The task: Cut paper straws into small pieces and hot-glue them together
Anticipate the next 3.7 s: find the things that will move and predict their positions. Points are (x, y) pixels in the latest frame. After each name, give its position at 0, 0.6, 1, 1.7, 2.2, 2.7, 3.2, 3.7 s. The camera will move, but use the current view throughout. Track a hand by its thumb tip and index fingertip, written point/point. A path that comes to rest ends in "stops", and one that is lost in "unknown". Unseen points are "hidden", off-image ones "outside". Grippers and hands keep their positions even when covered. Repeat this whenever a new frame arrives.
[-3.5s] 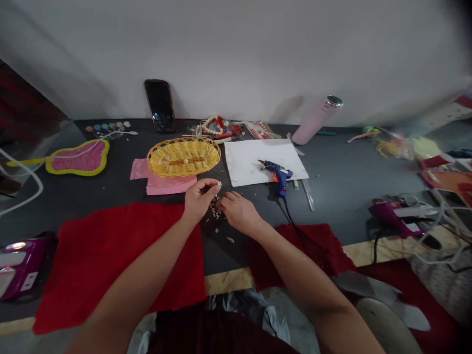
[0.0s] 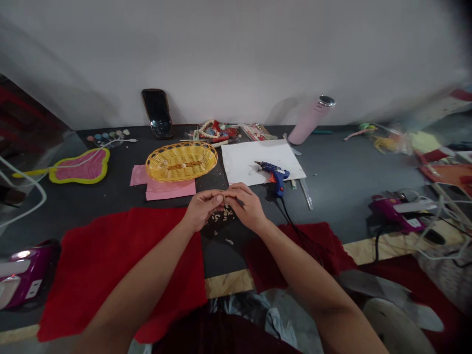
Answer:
blue hot glue gun: (276, 172) (276, 172) (276, 172) (276, 172) (276, 172) (276, 172) (278, 176) (278, 182)
small cluster of glued straw pieces: (223, 195) (223, 198) (223, 200) (223, 199) (225, 199) (214, 198) (204, 205) (203, 204)
left hand: (223, 198)/(225, 196) (223, 199)/(225, 195) (223, 200)/(224, 201) (224, 200)/(225, 198) (226, 201)/(227, 199) (211, 199)/(211, 198) (199, 206)/(200, 204) (198, 205)/(201, 204)
right hand: (228, 198)/(220, 194) (228, 199)/(218, 195) (228, 201)/(222, 191) (228, 201)/(222, 197) (229, 200)/(222, 199) (247, 184)/(243, 173) (275, 184)/(284, 182) (300, 171)/(302, 172)

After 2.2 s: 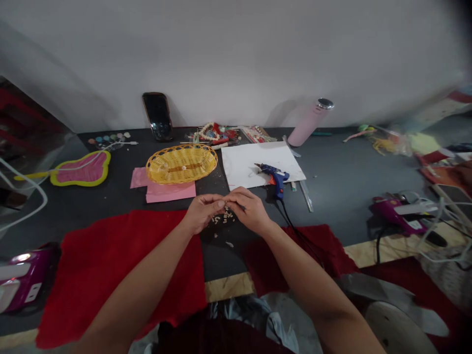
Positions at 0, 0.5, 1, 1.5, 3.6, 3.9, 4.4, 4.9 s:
blue hot glue gun: (276, 174) (276, 174) (277, 178) (277, 184) stops
small cluster of glued straw pieces: (225, 202) (213, 201) (203, 208) (202, 206) (209, 204) stops
left hand: (225, 203)/(226, 201) (211, 202)/(211, 200) (198, 208)/(200, 207) (198, 207)/(200, 207) (205, 205)/(209, 206) (206, 205)/(209, 207) (205, 203)/(208, 205) (205, 202)/(207, 203)
right hand: (229, 202)/(221, 201) (246, 186)/(242, 175) (275, 186)/(284, 184) (300, 173)/(301, 174) (264, 142)/(267, 142) (263, 142)/(265, 139) (265, 127)/(261, 124) (294, 148)/(291, 146)

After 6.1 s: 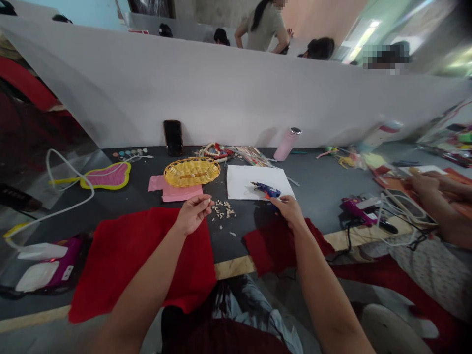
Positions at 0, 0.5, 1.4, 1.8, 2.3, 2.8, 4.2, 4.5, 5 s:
blue hot glue gun: (269, 193) (278, 187) (246, 192) (244, 194) (242, 196) stops
right hand: (271, 198)/(278, 199) (273, 194)/(272, 192) (251, 195)/(240, 204) (249, 195)/(237, 197) (246, 198)/(234, 197) stops

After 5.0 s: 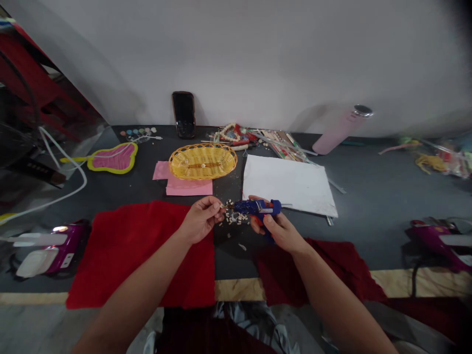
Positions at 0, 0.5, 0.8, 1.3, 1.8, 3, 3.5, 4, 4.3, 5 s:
blue hot glue gun: (259, 208) (258, 209) (291, 189) (302, 191) stops
small cluster of glued straw pieces: (222, 206) (222, 206) (221, 203) (211, 199) (210, 197) (215, 198) (215, 198) (215, 199) (222, 203) (223, 207)
left hand: (220, 204)/(219, 207) (220, 205)/(219, 207) (221, 204)/(218, 206) (210, 199)/(208, 200) (208, 197)/(206, 199) (213, 198)/(211, 201) (213, 198)/(210, 201) (214, 200)/(212, 202) (220, 205)/(218, 205) (222, 208)/(221, 207)
right hand: (265, 215)/(250, 201) (265, 215)/(249, 206) (302, 187)/(279, 194) (299, 188)/(297, 192) unknown

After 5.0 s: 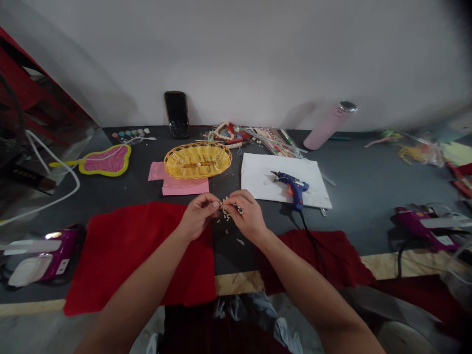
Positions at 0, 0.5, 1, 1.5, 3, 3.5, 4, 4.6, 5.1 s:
small cluster of glued straw pieces: (220, 204) (220, 205) (220, 205) (221, 209) (211, 196) (212, 196) (211, 196) (216, 201) (225, 211)
left hand: (219, 204)/(218, 204) (218, 204)/(218, 204) (219, 204)/(217, 205) (221, 209)/(220, 192) (211, 197)/(212, 198) (210, 196)/(210, 197) (210, 196)/(211, 198) (217, 204)/(218, 204) (224, 213)/(224, 211)
right hand: (225, 206)/(224, 204) (226, 206)/(223, 207) (226, 206)/(223, 207) (224, 213)/(216, 207) (290, 196)/(283, 197) unknown

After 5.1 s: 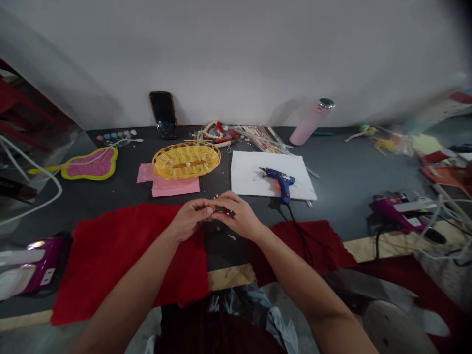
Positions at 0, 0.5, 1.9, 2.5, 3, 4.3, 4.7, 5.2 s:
blue hot glue gun: (281, 180) (281, 180) (290, 177) (252, 192) (244, 198) (248, 196) (244, 198) (243, 198)
small cluster of glued straw pieces: (214, 207) (215, 209) (206, 199) (208, 196) stops
left hand: (213, 210)/(214, 208) (215, 211)/(215, 211) (205, 198)/(207, 201) (206, 198)/(208, 200) stops
right hand: (214, 214)/(207, 203) (215, 213)/(207, 206) (293, 179)/(291, 185) (258, 202)/(246, 202) (251, 210)/(244, 217) (254, 208)/(246, 218) (249, 211)/(244, 219) (249, 211)/(245, 220)

